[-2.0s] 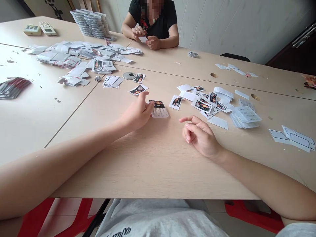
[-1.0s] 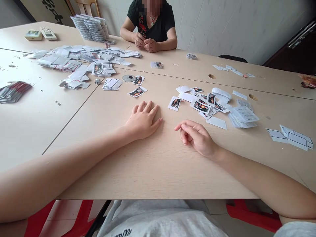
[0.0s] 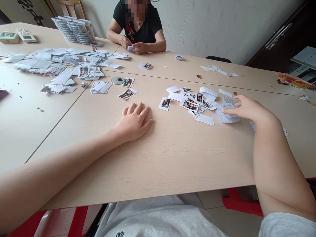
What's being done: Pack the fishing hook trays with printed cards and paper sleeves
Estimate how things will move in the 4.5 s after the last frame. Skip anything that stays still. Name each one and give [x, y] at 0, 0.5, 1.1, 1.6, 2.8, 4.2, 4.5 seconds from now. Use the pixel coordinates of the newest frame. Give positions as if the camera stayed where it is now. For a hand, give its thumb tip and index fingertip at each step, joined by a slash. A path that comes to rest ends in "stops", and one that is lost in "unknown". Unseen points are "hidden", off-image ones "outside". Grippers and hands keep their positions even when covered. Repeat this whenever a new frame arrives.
clear plastic hook tray: [230, 102] [230, 100] [157, 141] stops
right hand: [221, 112]/[231, 99] [221, 107]/[234, 89] [185, 123]/[181, 105] [211, 105]/[209, 105] [203, 106]/[198, 101] [196, 112]/[195, 106] [197, 111]/[195, 103]

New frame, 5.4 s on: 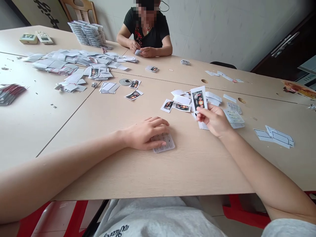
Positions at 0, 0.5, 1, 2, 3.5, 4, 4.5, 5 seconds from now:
black printed sticker label: [198, 100] [171, 126] [171, 128] [169, 127] [158, 115] [156, 115] [163, 125] [167, 130]
white sticker backing sheet: [202, 92] [175, 123] [174, 126] [171, 125] [170, 126] [171, 124] [165, 140] [170, 145]
left hand: [164, 145]/[171, 133] [169, 140]/[174, 129] [168, 139]/[171, 133] [168, 139]/[170, 136] [153, 113]/[151, 114] [151, 110]/[148, 112] [156, 125]/[154, 124] [158, 131]/[157, 130]
right hand: [196, 109]/[198, 112] [172, 136]/[169, 139] [173, 138]/[169, 140] [173, 140]/[173, 144] [176, 131]/[172, 137] [178, 128]/[173, 134] [185, 133]/[178, 145] [177, 136]/[173, 141]

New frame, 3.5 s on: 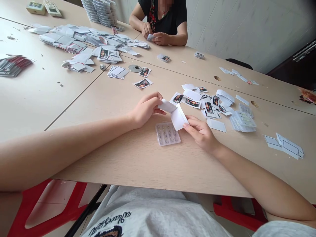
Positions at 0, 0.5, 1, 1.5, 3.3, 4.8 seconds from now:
black printed sticker label: [167, 106] [165, 105] [172, 117] [175, 122] [166, 100] [170, 109]
white sticker backing sheet: [179, 118] [180, 117] [174, 132] [177, 139] [221, 90] [228, 92]
left hand: [163, 103]/[160, 103] [161, 99]/[157, 101] [165, 116]/[163, 115] [166, 123]/[166, 121] [160, 100]/[156, 102] [158, 123]/[180, 111]
right hand: [184, 125]/[179, 131] [187, 123]/[181, 128] [195, 128]/[185, 140] [185, 130]/[179, 135] [218, 89]/[216, 97] [175, 116]/[171, 116]

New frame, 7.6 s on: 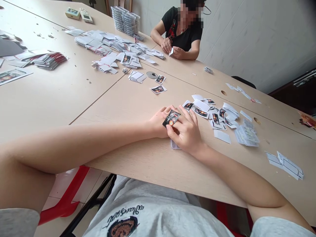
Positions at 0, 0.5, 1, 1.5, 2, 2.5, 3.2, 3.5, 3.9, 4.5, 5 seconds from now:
right hand: [169, 127]/[165, 123] [169, 127]/[170, 124] [169, 125]/[171, 118] [170, 124]/[174, 122] [171, 124]/[175, 122] [172, 124]/[177, 121] [170, 125]/[176, 121] [172, 124]/[175, 115] [170, 126]/[185, 100] [167, 120]/[185, 93] [212, 98]/[215, 86]

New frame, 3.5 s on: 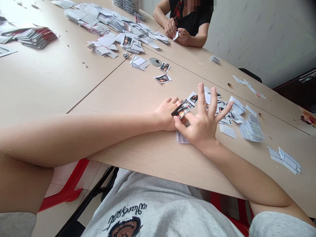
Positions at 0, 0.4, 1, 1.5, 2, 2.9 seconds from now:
black printed sticker label: [182, 109] [179, 111] [177, 111] [174, 109] [168, 95] [166, 96]
bunch of white backing papers: [207, 95] [207, 95] [207, 95] [207, 95] [208, 91] [205, 86]
left hand: [186, 119]/[183, 117] [187, 119]/[184, 115] [184, 119]/[185, 115] [184, 116]/[185, 109] [190, 97]/[185, 92] [186, 99]/[182, 92]
right hand: [177, 116]/[181, 106] [175, 118]/[193, 90] [172, 111]/[195, 82] [220, 89]/[225, 77] [204, 95]/[201, 85] [208, 94]/[198, 84]

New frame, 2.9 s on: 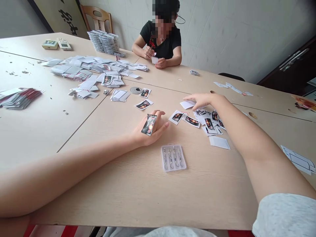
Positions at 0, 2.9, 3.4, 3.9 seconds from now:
bunch of white backing papers: [188, 104] [223, 109] stops
right hand: [194, 109]/[183, 100] [221, 113]/[219, 104] unknown

